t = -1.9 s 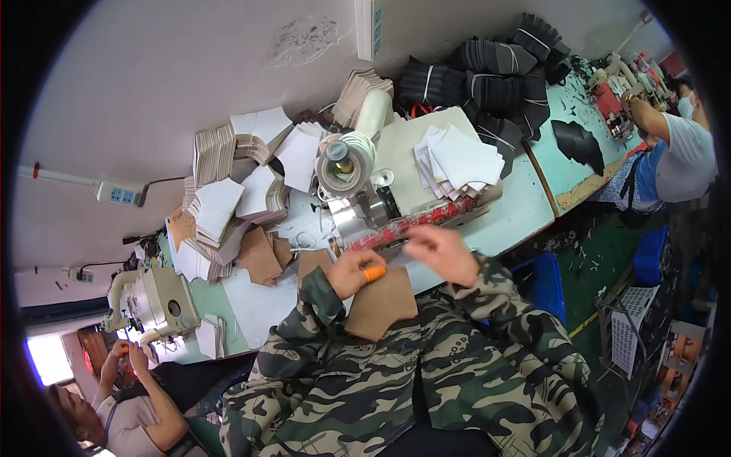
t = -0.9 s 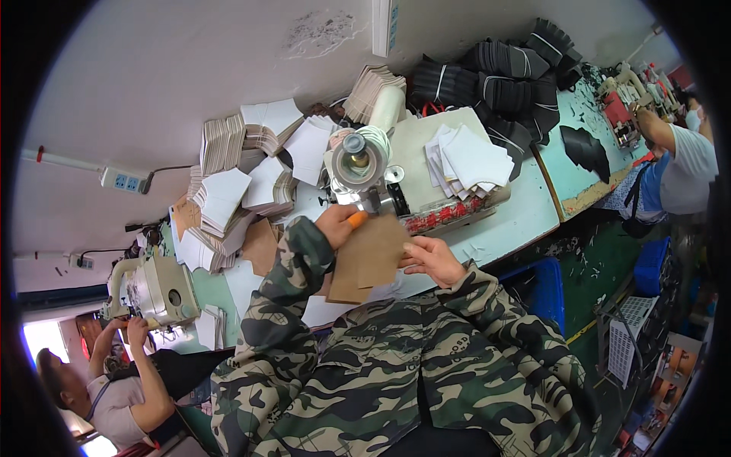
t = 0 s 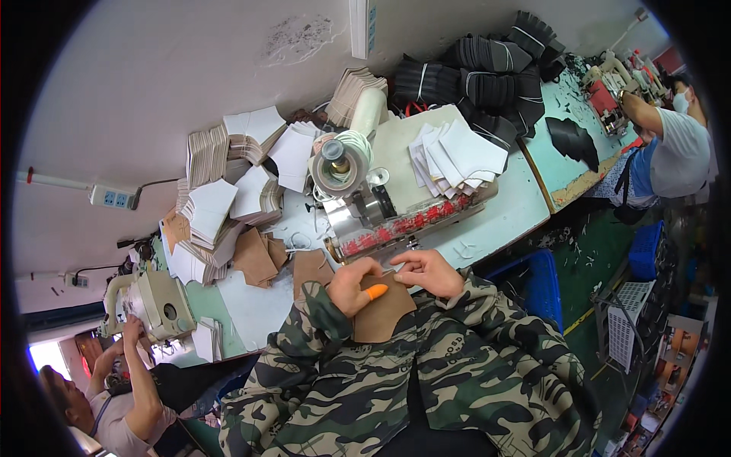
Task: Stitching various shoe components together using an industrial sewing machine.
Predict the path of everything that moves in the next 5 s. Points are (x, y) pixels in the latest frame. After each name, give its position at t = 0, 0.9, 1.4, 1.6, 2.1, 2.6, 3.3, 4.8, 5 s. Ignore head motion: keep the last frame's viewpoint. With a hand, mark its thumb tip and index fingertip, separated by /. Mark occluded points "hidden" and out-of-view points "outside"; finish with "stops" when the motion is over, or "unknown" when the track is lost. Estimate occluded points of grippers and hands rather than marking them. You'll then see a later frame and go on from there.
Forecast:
small bunch of brown shoe pieces: (382, 306) (346, 271) (363, 260) (357, 259) hidden hidden hidden hidden hidden
small bunch of brown shoe pieces: (311, 270) hidden hidden hidden (319, 281) (334, 295) (371, 300) (385, 312) (387, 298)
left hand: (384, 282)/(378, 270) (355, 219)/(347, 226) (349, 231)/(348, 233) (342, 226)/(339, 230) (316, 267)/(306, 252) (322, 279)/(318, 270) (352, 267)/(356, 263) (393, 273)/(389, 272) (385, 274)/(385, 269)
right hand: (398, 278)/(391, 265) (409, 238)/(404, 232) (385, 247)/(382, 251) (382, 248)/(377, 253) (449, 203)/(447, 186) (385, 282)/(381, 267) (391, 278)/(388, 268) (476, 192)/(477, 175) (401, 264)/(400, 250)

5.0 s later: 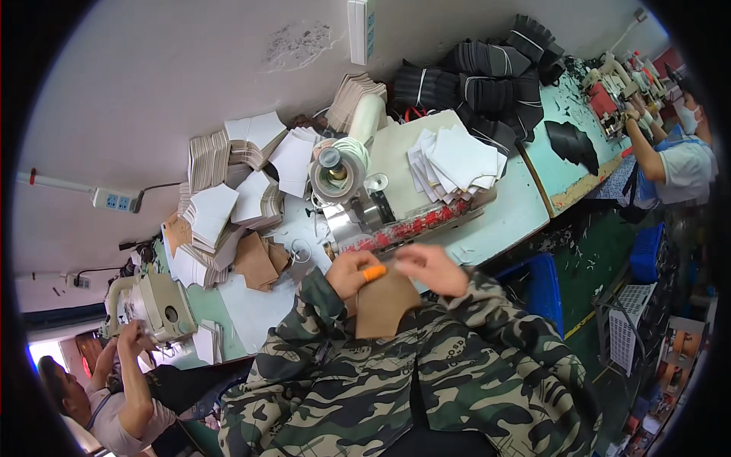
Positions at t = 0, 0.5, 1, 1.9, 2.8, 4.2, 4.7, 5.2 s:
stack of white-backed brown shoe pieces: (456, 160) (456, 160) (456, 160) (456, 160) (456, 160) (457, 161) (460, 126) (433, 161)
small bunch of brown shoe pieces: (385, 303) (367, 289) (357, 270) (361, 267) hidden hidden hidden hidden
left hand: (384, 279)/(384, 274) (361, 259)/(364, 251) (356, 225)/(349, 234) (343, 236)/(345, 241) (336, 298)/(324, 286) (429, 227)/(416, 200) (475, 175)/(450, 145) (438, 191)/(398, 150)
right hand: (400, 269)/(399, 256) (388, 266)/(383, 260) (397, 247)/(389, 247) (385, 255)/(382, 261) (417, 229)/(417, 215) (461, 204)/(473, 155) (475, 153)/(482, 130) (459, 186)/(459, 145)

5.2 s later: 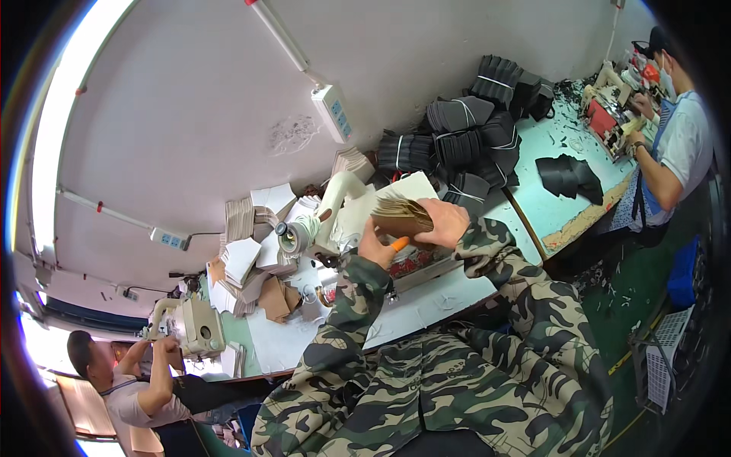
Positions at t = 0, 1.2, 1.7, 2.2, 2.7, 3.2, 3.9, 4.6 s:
stack of white-backed brown shoe pieces: (402, 217) (427, 212) (508, 259) (493, 260) stops
pile of brown shoe pieces: (278, 298) (278, 298) (278, 298) (285, 294) (288, 295) (290, 301) (300, 324) (315, 320)
left hand: (408, 243)/(376, 210) (419, 200)/(408, 185) (286, 297)/(279, 294) (284, 301)/(284, 307) (292, 298)/(288, 307) (288, 302)/(282, 304) (312, 339)/(289, 309) (315, 307)/(311, 297)
right hand: (421, 237)/(421, 201) (432, 230)/(437, 199) (504, 254)/(511, 248) (303, 320)/(307, 304) (304, 309)/(306, 289) (297, 299)/(307, 286) (317, 337)/(309, 315) (323, 332)/(314, 309)

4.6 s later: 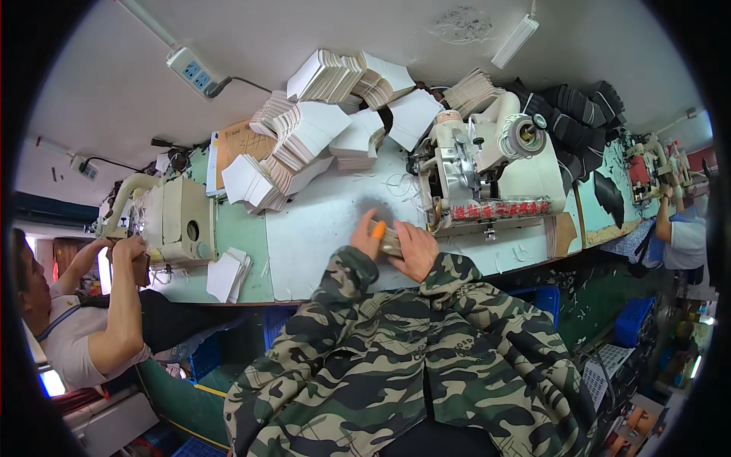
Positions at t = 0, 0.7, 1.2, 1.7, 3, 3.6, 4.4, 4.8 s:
pile of brown shoe pieces: (388, 241) (393, 246) (391, 243) (388, 212) stops
small bunch of brown shoe pieces: hidden hidden hidden (454, 260) (435, 244) (428, 251) (438, 261) (447, 257)
brown shoe piece with white back: hidden hidden hidden hidden (500, 219) (528, 166) stops
left hand: (378, 225)/(370, 210) (388, 233)/(381, 213) (383, 230)/(373, 216) (445, 222)/(448, 219) (453, 195)/(442, 200) (451, 200)/(439, 198) (461, 210)/(452, 215) (452, 221)/(448, 224)
right hand: (395, 258)/(397, 227) (448, 274)/(450, 268) (481, 267)/(478, 261) (465, 257)/(456, 246) (503, 231)/(496, 226) (479, 233)/(474, 235) (537, 202)/(541, 191) (480, 247)/(472, 242)

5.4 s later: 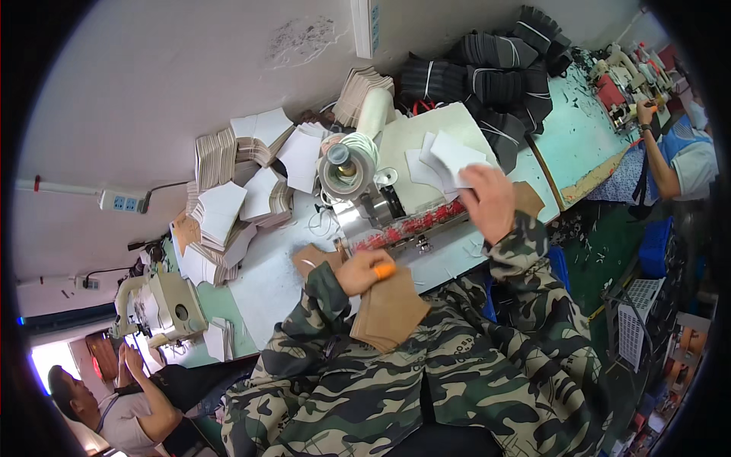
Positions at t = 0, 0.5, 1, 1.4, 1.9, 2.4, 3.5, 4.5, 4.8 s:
pile of brown shoe pieces: (313, 262) (313, 262) (313, 262) (313, 262) (313, 262) hidden hidden (346, 289) (363, 305)
small bunch of brown shoe pieces: (389, 310) (370, 274) (380, 288) (370, 272) (399, 272) (383, 261) (389, 253) hidden hidden
left hand: (390, 267)/(390, 270) (363, 224)/(360, 227) (369, 249)/(370, 252) (367, 220)/(362, 222) (378, 240)/(377, 233) (363, 234)/(359, 238) (363, 224)/(361, 226) (324, 281)/(319, 267) (346, 263)/(347, 261)
right hand: (471, 181)/(477, 169) (410, 247)/(407, 249) (411, 257)/(410, 250) (417, 243)/(411, 239) (405, 265)/(403, 257) (408, 247)/(406, 244) (409, 245)/(401, 244) (396, 289)/(393, 277) (379, 285)/(373, 276)

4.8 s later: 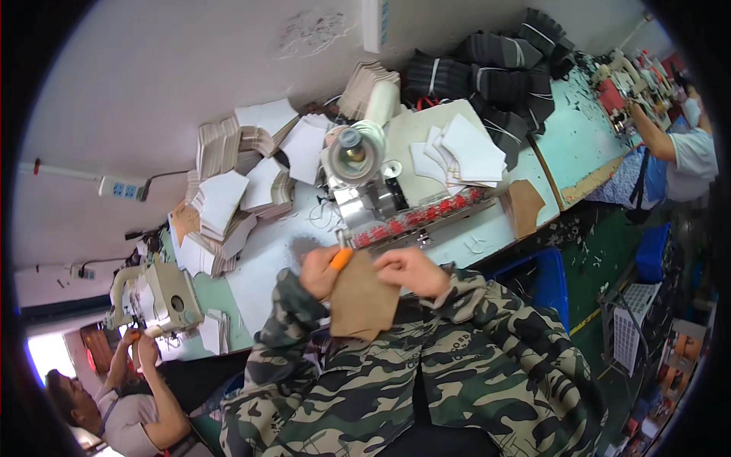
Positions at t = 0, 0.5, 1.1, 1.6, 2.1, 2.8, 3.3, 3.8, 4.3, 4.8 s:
pile of brown shoe pieces: (363, 297) (395, 299) (359, 273) (388, 298) (372, 282) (364, 270) (366, 285) (394, 303) (395, 266) (391, 267)
left hand: (346, 255)/(347, 254) (385, 263)/(386, 264) (357, 222)/(355, 226) (387, 257)/(390, 260) (370, 238)/(369, 228) (374, 220)/(369, 227) (364, 227)/(357, 228) (392, 252)/(389, 255) (379, 239)/(376, 224) (376, 241)/(371, 230)
right hand: (380, 278)/(373, 270) (388, 253)/(386, 249) (413, 247)/(405, 250) (458, 208)/(466, 188) (410, 242)/(411, 240) (436, 225)/(432, 216) (407, 243)/(404, 241) (484, 180)/(485, 161) (413, 245)/(410, 242) (418, 242)/(418, 236)

